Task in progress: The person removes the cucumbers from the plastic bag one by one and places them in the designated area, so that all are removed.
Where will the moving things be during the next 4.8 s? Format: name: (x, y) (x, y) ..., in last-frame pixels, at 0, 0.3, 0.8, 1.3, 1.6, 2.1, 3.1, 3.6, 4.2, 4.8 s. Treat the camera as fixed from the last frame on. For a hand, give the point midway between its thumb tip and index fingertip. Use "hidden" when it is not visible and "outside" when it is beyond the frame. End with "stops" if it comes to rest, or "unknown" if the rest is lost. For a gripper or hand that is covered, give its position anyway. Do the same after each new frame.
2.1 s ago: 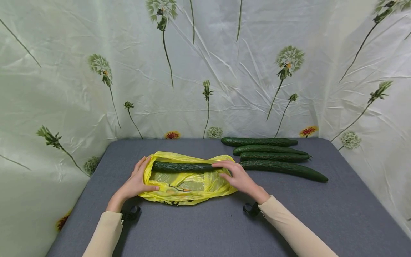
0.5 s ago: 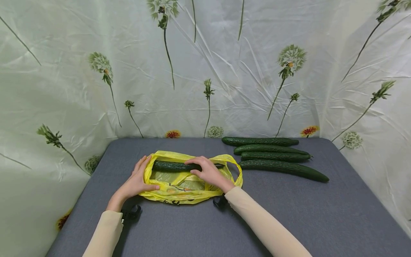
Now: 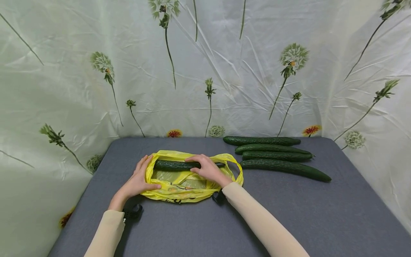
green cucumber: (189, 166) (189, 167) (189, 166) (190, 168) (190, 168) (190, 168) (193, 170) (198, 171) (208, 169) (214, 170)
right hand: (185, 166) (184, 167) (184, 168) (184, 168) (184, 168) (184, 167) (192, 171) (198, 172) (210, 170) (216, 172)

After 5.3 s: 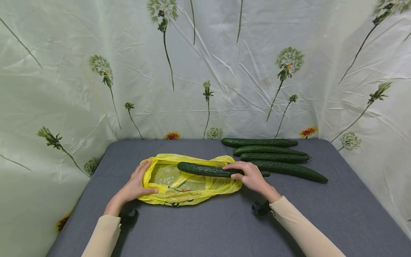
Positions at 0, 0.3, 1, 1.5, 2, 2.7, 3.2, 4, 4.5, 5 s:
green cucumber: (222, 172) (227, 172) (234, 174) (241, 175) (248, 176) (258, 177) (263, 177) (274, 178) (280, 180) (285, 181)
right hand: (225, 174) (230, 174) (238, 176) (245, 177) (252, 178) (262, 180) (267, 181) (279, 182) (285, 183) (289, 183)

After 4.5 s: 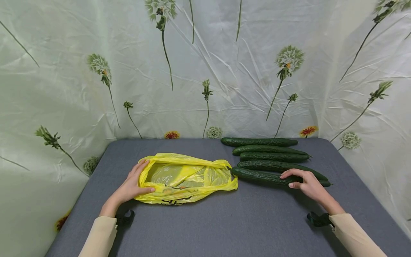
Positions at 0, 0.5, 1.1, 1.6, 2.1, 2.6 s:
green cucumber: (279, 179) (285, 180) stops
right hand: (284, 183) (288, 183) (293, 181) stops

